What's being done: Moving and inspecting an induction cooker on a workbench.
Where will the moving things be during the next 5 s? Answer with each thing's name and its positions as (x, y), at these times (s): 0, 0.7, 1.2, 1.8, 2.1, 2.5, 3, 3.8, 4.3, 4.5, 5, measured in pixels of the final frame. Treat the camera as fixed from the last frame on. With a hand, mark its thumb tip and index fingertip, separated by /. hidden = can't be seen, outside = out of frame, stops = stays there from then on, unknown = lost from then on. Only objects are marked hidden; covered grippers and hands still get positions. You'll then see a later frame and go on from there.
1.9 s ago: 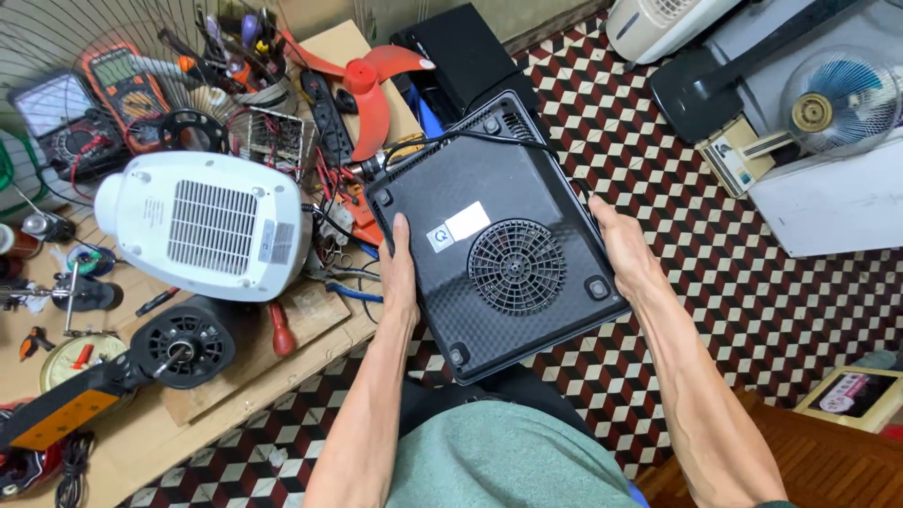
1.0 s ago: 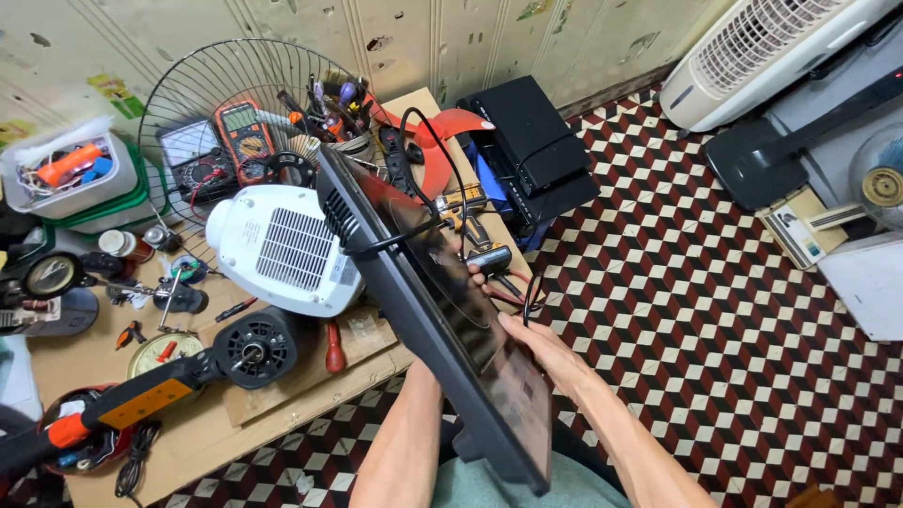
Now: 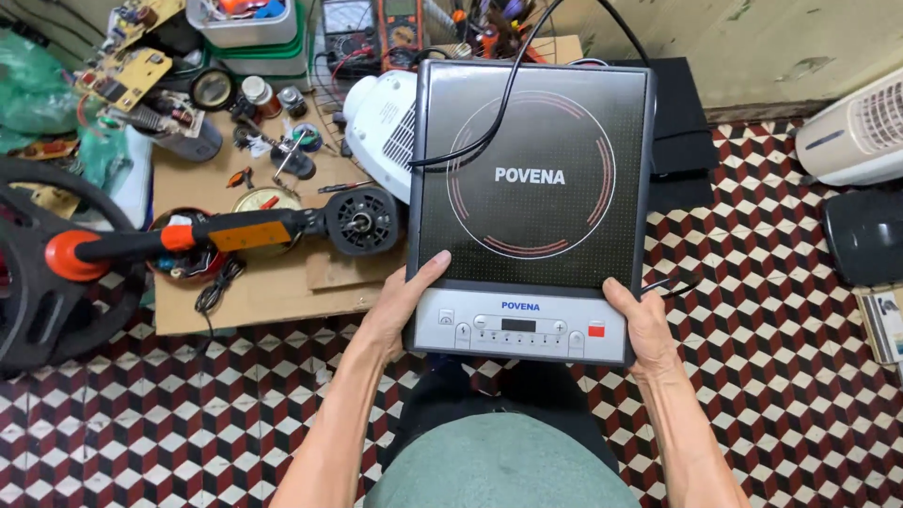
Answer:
black Povena induction cooker: (529, 212) (525, 305) (482, 370) (309, 442) (181, 446) (154, 416) (195, 388) (138, 470) (264, 419) (361, 396) (636, 296)
black power cord with plug: (669, 288) (759, 285) (603, 333) (492, 443) (456, 409) (508, 325) (666, 333) (492, 377) (502, 422) (552, 421) (687, 396)
left hand: (442, 259)/(451, 270) (462, 367)/(465, 350) (435, 422)/(443, 391) (348, 464)/(365, 439) (263, 486)/(286, 461) (226, 466)/(246, 450) (238, 451)/(250, 438) outside/(224, 505) (273, 475)/(285, 457) (341, 437)/(346, 425) (538, 354)/(516, 342)
right hand: (611, 284)/(593, 281) (726, 238)/(693, 253) (537, 366)/(528, 384) (429, 491)/(435, 501) (420, 425)/(423, 407) (545, 343)/(554, 360) (692, 336)/(696, 329) (468, 354)/(464, 357) (472, 365)/(458, 362) (534, 354)/(517, 390) (680, 342)/(663, 351)

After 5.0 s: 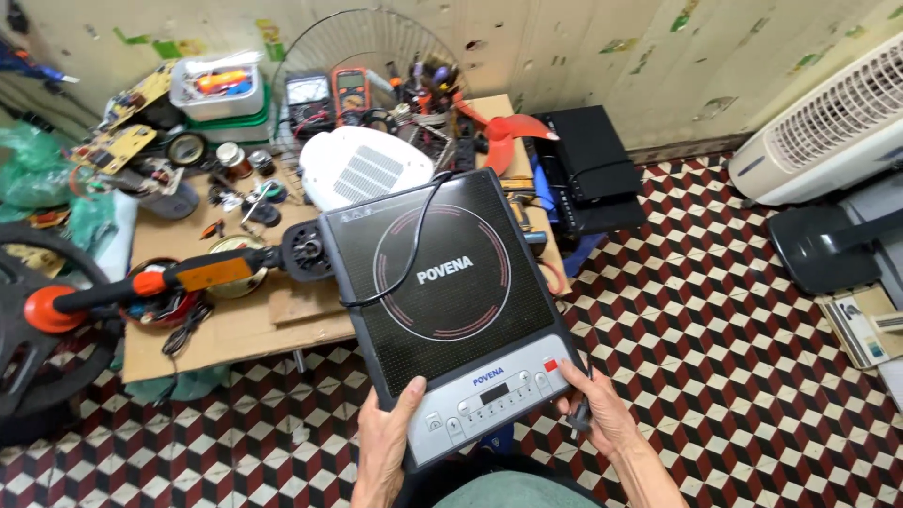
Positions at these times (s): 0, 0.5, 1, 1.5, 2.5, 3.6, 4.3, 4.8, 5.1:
black Povena induction cooker: (451, 310) (593, 273) (661, 202) (649, 161) (611, 157) (598, 155) stops
black power cord with plug: (580, 415) (675, 394) (727, 301) (720, 220) (685, 200) (681, 228) (587, 215) (481, 205) (449, 215)
left hand: (417, 381)/(411, 375) (560, 299)/(547, 302) (626, 214)/(616, 223) (632, 164)/(618, 181) (597, 180)/(580, 193) (600, 251)/(596, 253) (505, 299)/(501, 294) (416, 304)/(412, 303) (377, 299)/(377, 300)
right hand: (566, 362)/(558, 373) (682, 346)/(662, 351) (734, 264)/(724, 268) (715, 194)/(709, 203) (676, 177)/(667, 188) (698, 225)/(684, 227) (606, 222)/(598, 227) (493, 217)/(490, 221) (458, 225)/(455, 229)

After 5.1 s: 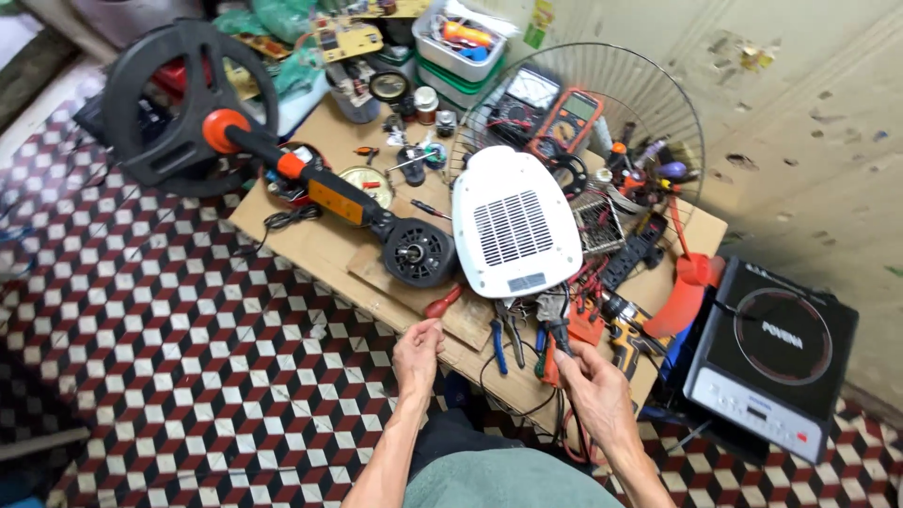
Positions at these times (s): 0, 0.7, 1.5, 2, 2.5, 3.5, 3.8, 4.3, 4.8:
black power cord with plug: (559, 336) (618, 348) (681, 283) (646, 272) (642, 271) (615, 277) (616, 270) stops
left hand: (438, 327)/(439, 323) (534, 352)/(540, 347) (612, 346)/(605, 335) (578, 344)/(558, 328) (590, 347)/(568, 332) (592, 344)/(575, 329) (595, 342)/(579, 331) (593, 359)/(578, 348) (599, 395)/(587, 382)
right hand: (558, 356)/(553, 350) (615, 366)/(620, 357) (696, 289)/(694, 283) (659, 273)/(659, 264) (650, 271)/(648, 263) (630, 271)/(629, 272) (626, 275)/(627, 274) (629, 271)/(628, 271) (696, 410)/(713, 393)

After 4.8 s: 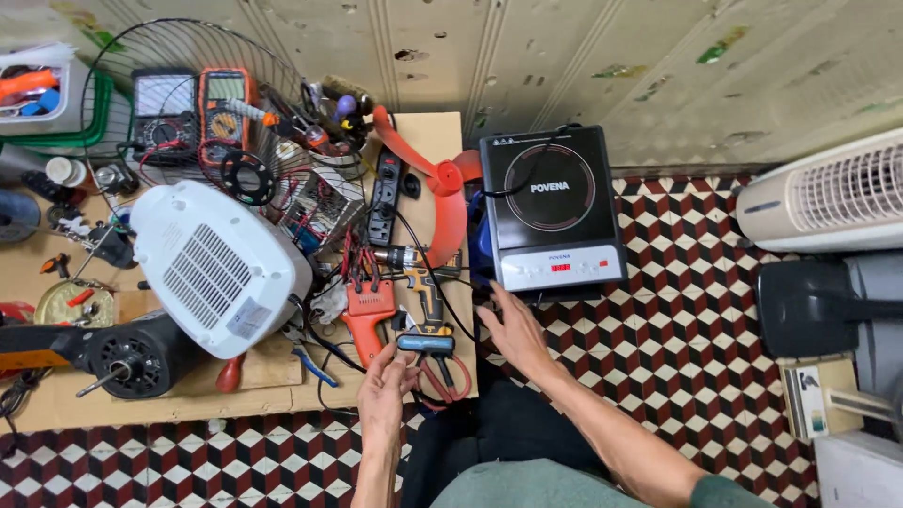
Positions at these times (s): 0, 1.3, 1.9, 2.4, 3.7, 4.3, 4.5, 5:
left hand: (399, 358)/(395, 346) (478, 359)/(471, 339) (492, 357)/(472, 338) (500, 357)/(476, 337) (507, 349)/(475, 330) stops
right hand: (484, 311)/(498, 280) (575, 324)/(573, 310) (562, 326)/(554, 310) (561, 325)/(556, 308) (607, 255)/(615, 256) stops

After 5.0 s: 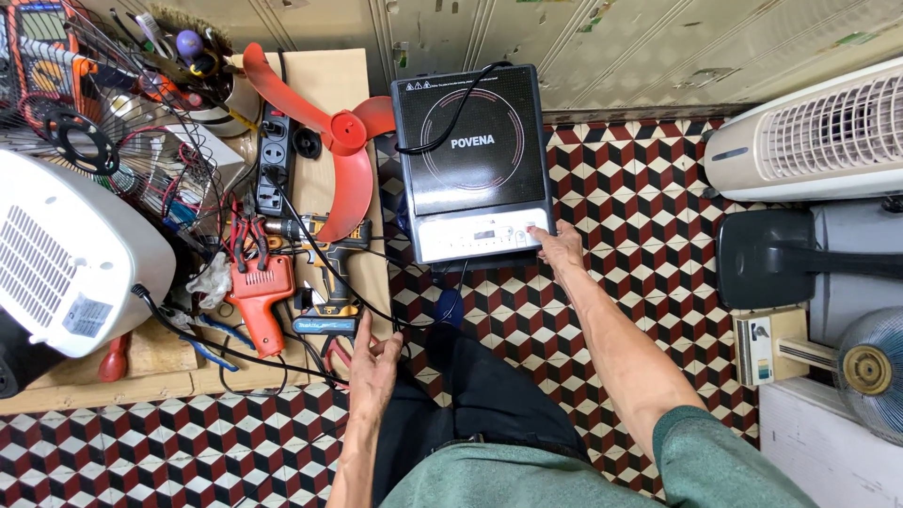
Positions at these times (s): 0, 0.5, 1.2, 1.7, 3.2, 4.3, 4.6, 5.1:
left hand: (398, 339)/(364, 311) (379, 343)/(340, 316) (377, 360)/(342, 321) stops
right hand: (529, 229)/(544, 227) (530, 227)/(546, 226) (529, 230)/(540, 226) (530, 231)/(544, 225) (529, 227)/(542, 224) (471, 285)/(465, 263) (464, 282)/(462, 261) (463, 282)/(459, 259)

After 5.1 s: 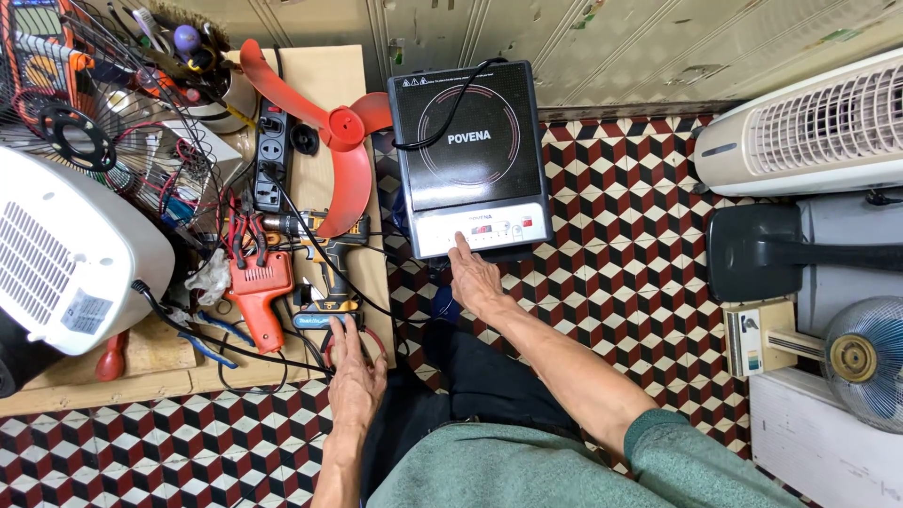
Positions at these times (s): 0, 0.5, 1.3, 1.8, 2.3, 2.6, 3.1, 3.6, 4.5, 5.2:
black power cord with plug: (269, 171) (269, 171) (269, 171) (269, 171) (269, 171) (269, 171) (269, 171) (269, 171) (283, 166) (293, 160)
left hand: (380, 360)/(343, 315) (380, 359)/(345, 313) (381, 356)/(345, 314) (381, 358)/(345, 313) (382, 360)/(345, 313) (382, 357)/(344, 313) (381, 357)/(346, 312) (332, 318)/(313, 294) (298, 224)/(286, 198) (294, 223)/(269, 190)
right hand: (460, 278)/(456, 255) (502, 280)/(497, 251) (505, 279)/(508, 254) (471, 272)/(464, 253) (473, 276)/(462, 254) (465, 282)/(458, 249) (463, 278)/(458, 249) (317, 209)/(337, 219) (235, 159)/(242, 158) (241, 141)/(252, 142)

